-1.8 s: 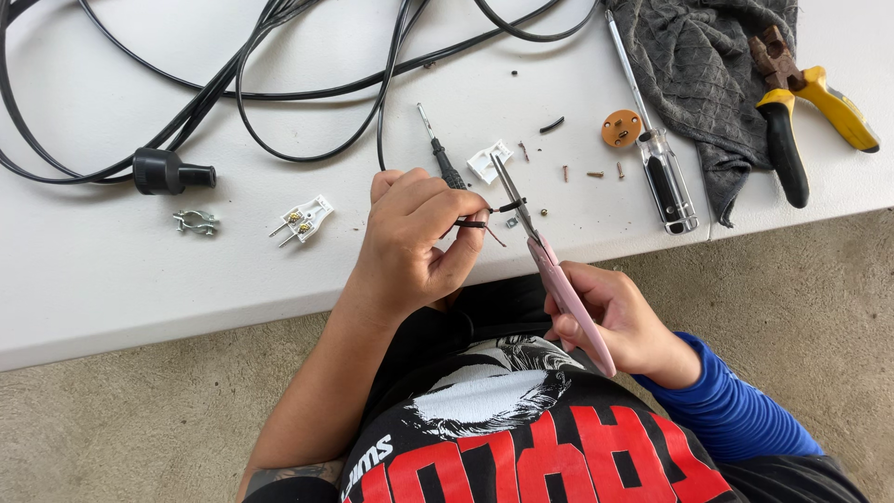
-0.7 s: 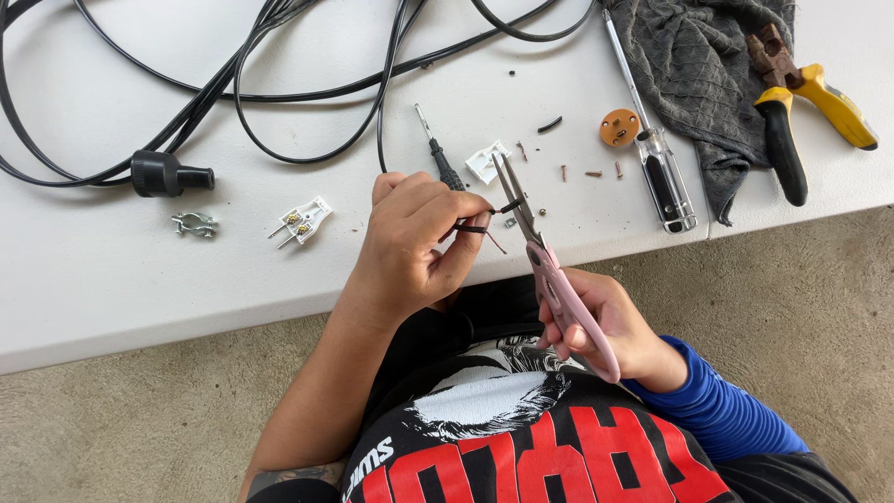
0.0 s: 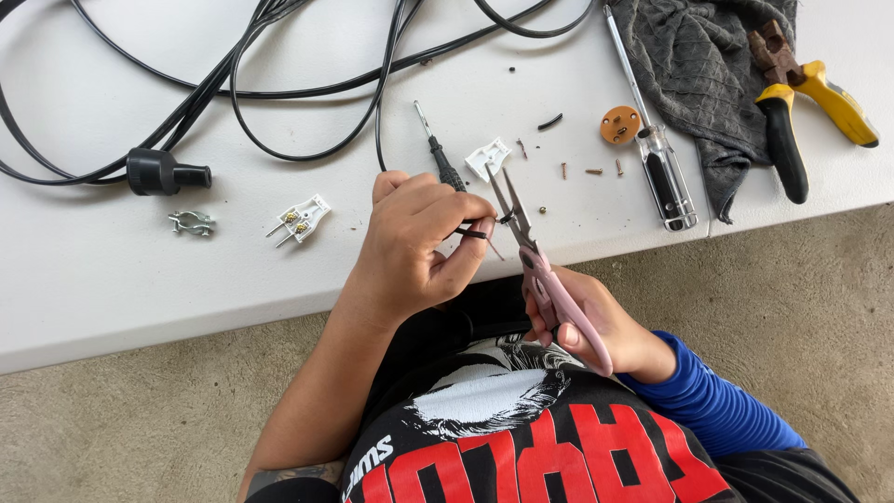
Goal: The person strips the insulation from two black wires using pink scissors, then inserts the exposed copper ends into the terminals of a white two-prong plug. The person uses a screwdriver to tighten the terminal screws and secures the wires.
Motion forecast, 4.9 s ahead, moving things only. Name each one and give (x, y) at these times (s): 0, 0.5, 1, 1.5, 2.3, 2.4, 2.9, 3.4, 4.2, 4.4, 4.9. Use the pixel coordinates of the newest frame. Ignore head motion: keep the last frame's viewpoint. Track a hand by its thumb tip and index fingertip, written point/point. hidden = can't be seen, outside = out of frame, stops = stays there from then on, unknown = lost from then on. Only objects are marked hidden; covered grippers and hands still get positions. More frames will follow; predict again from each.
pink-handled scissors: (543, 275) (545, 276) (547, 280) (545, 280) (585, 264) (579, 270) (545, 288) (542, 281) (731, 82) stops
short black insulation piece: hidden hidden hidden hidden hidden hidden hidden hidden (515, 224) (525, 203) (552, 145)
left hand: (480, 232)/(484, 227) (504, 231)/(497, 223) (492, 238)/(497, 235) (494, 237)/(495, 234) (500, 244)/(501, 238) (499, 241)/(500, 235) (494, 236)/(490, 230) (495, 236)/(490, 236) (483, 232)/(482, 234) (482, 236)/(481, 235) (480, 229)/(473, 231)
right hand: (571, 335)/(530, 309) (572, 341)/(542, 314) (555, 347)/(547, 317) (540, 329)/(551, 322) (615, 326)/(557, 313) (607, 334)/(562, 314) (550, 358)/(552, 320) (539, 342)/(559, 325) (540, 253)/(541, 206) (519, 243)/(511, 224) (608, 161)/(614, 147)

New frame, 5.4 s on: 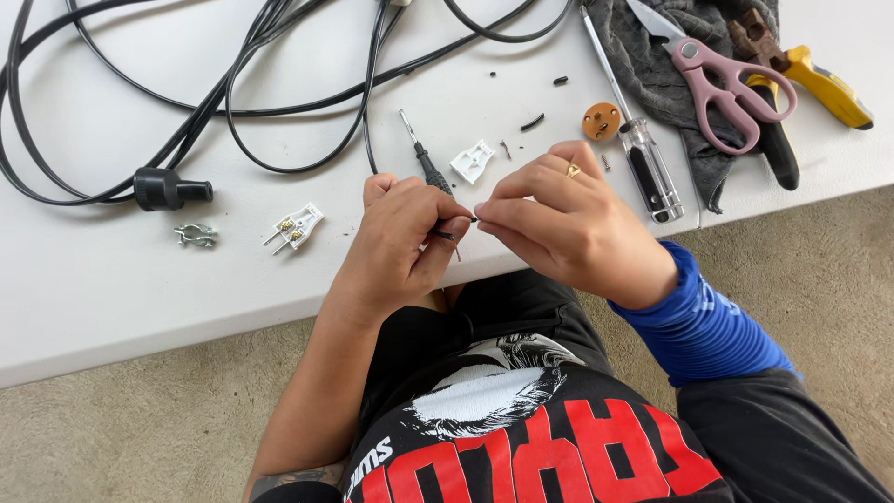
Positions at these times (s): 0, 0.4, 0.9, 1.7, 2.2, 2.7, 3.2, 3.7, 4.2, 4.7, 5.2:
black two-wire extension cord end: (451, 229) (472, 238) (460, 239) (473, 242) (462, 243) (477, 227) (471, 212) (470, 209) (471, 209) (480, 210) (444, 213)
left hand: (458, 224)/(460, 228) (474, 237)/(469, 238) (474, 234)/(466, 239) (475, 245)/(475, 242) (473, 241)/(468, 241) (470, 228)/(471, 219) (468, 216)/(458, 222) (460, 213)/(453, 224) (460, 215)/(452, 224) (470, 218)/(457, 224) (436, 215)/(435, 200)
right hand: (484, 232)/(482, 208) (501, 225)/(508, 239) (514, 239)/(504, 234) (502, 257)/(502, 241) (514, 241)/(518, 232) (521, 228)/(529, 209) (486, 221)/(481, 201) (487, 210)/(477, 201) (492, 205)/(481, 195) (504, 197)/(504, 204) (409, 231)/(390, 199)

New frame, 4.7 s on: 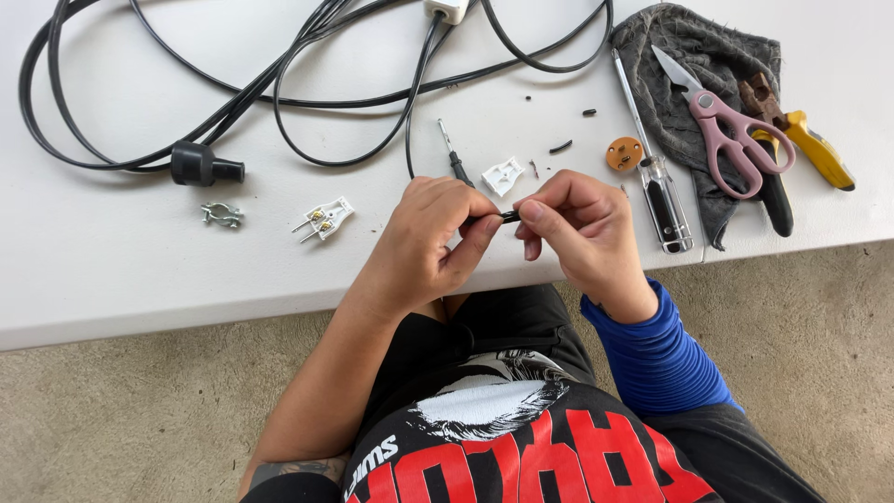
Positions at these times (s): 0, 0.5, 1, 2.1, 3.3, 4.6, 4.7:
pink-handled scissors: (722, 122) (722, 122) (722, 122) (722, 122) (722, 122) (768, 155) (693, 248)
black two-wire extension cord end: (507, 217) (480, 213) (398, 210) (425, 158) (412, 161) (482, 190) (485, 193)
white two-prong plug: (327, 219) (327, 219) (365, 208) (383, 137) (404, 173) (354, 221) (354, 221)
left hand: (499, 222)/(487, 226) (473, 214)/(475, 199) (379, 229)/(340, 191) (407, 174)/(385, 103) (425, 165)/(417, 128) (482, 190)/(503, 212) (483, 196)/(505, 217)
right hand: (530, 207)/(528, 214) (441, 228)/(431, 194) (418, 209)/(394, 191) (442, 152)/(449, 156) (436, 176)/(440, 156) (745, 228)/(740, 210) (670, 313)/(637, 271)

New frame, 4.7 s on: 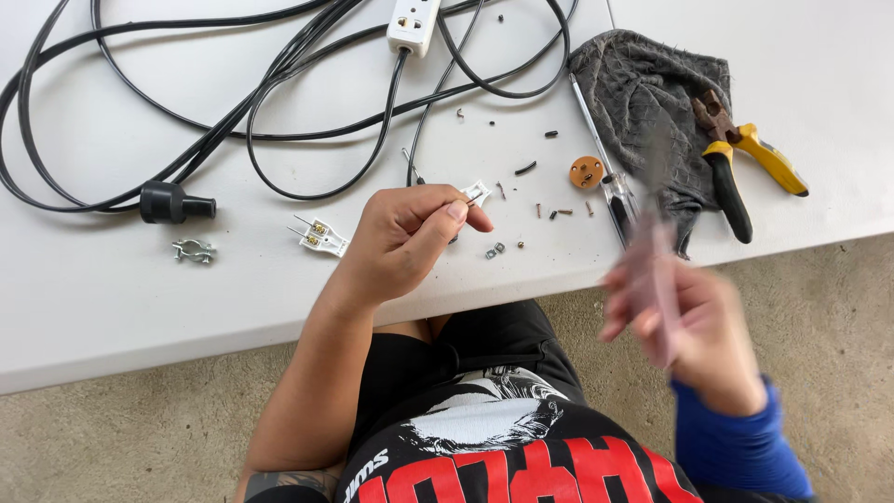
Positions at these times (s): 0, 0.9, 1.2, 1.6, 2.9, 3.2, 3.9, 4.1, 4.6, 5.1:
pink-handled scissors: (654, 251) (517, 290) (519, 291) (520, 292) (649, 167) (696, 151) stops
black two-wire extension cord end: (460, 208) (472, 225) (476, 226) (479, 228) (459, 220) (442, 206) (373, 194) (399, 164) (416, 190) (425, 184)
white two-prong plug: (323, 238) (323, 238) (323, 238) (323, 238) (323, 238) (323, 238) (323, 238) (346, 238) (386, 168) (414, 143)
left hand: (458, 212)/(480, 230) (467, 231)/(484, 246) (469, 231)/(486, 247) (477, 231)/(486, 255) (444, 204)/(482, 226) (462, 212)/(464, 206) (364, 222)/(342, 198) (354, 253)/(353, 210) (396, 207)/(381, 163) (410, 197)/(417, 131)
right hand: (639, 315)/(611, 277) (526, 349)/(513, 335) (521, 348)/(516, 338) (520, 339)/(517, 344) (634, 240)/(662, 238) (661, 169)/(690, 150) (393, 187)/(396, 180) (424, 162)/(416, 160) (436, 188)/(428, 170) (444, 188)/(426, 180)

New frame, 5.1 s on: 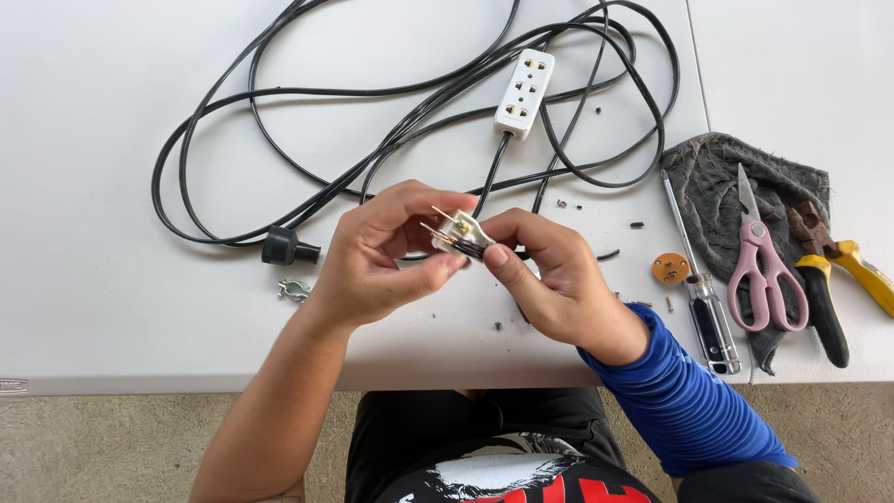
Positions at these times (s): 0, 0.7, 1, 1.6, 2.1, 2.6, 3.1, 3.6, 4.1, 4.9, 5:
black two-wire extension cord end: (469, 247) (470, 222) (466, 217) (460, 216) (463, 213) (466, 209) (467, 209) stops
white two-prong plug: (461, 233) (450, 206) (445, 210) (422, 194) (437, 198) (442, 197) (439, 197) (443, 203) (444, 202) (457, 202) (452, 198)
left hand: (454, 257)/(468, 201) (451, 220)/(461, 219) (461, 223)/(465, 224) (440, 203)/(449, 210) (452, 212)/(458, 220) (465, 218)/(463, 215) (460, 214)/(464, 217) (466, 221)/(470, 219) (468, 222)/(473, 221) (476, 222)/(481, 218) (470, 216)/(477, 212)
right hand: (486, 253)/(471, 243) (487, 230)/(477, 233) (481, 230)/(476, 241) (477, 231)/(472, 225) (475, 232)/(478, 239) (484, 217)/(485, 237) (486, 212)/(487, 237) (484, 221)/(480, 202) (481, 215)/(479, 213) (484, 206)/(484, 205) (484, 207)/(481, 203)

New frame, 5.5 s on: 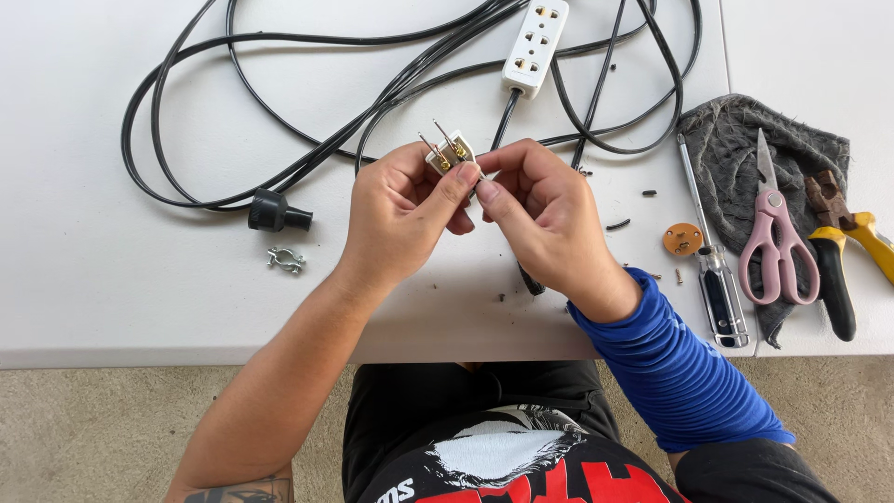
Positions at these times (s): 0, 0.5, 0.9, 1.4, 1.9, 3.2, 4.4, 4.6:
pink-handled scissors: (774, 224) (774, 224) (774, 224) (774, 224) (774, 224) (774, 224) (774, 224) (739, 231)
black two-wire extension cord end: (476, 177) (481, 171) (480, 171) (481, 170) (478, 172) (567, 243) (518, 238) (511, 227)
white two-prong plug: (451, 156) (452, 155) (450, 154) (457, 154) (456, 156) hidden (393, 251) (393, 251)
left hand: (469, 168)/(470, 182) (470, 164)/(469, 179) (470, 165)/(472, 178) (473, 179)/(477, 177) (474, 177)/(474, 182) (522, 267)/(509, 233) (509, 244)/(511, 240) (503, 236)/(507, 229)
right hand: (484, 186)/(479, 176) (483, 184)/(481, 192) (485, 186)/(481, 191) (492, 183)/(489, 191) (488, 185)/(488, 194) (559, 252)/(565, 252) (698, 261)/(736, 234) (707, 270)/(740, 264)

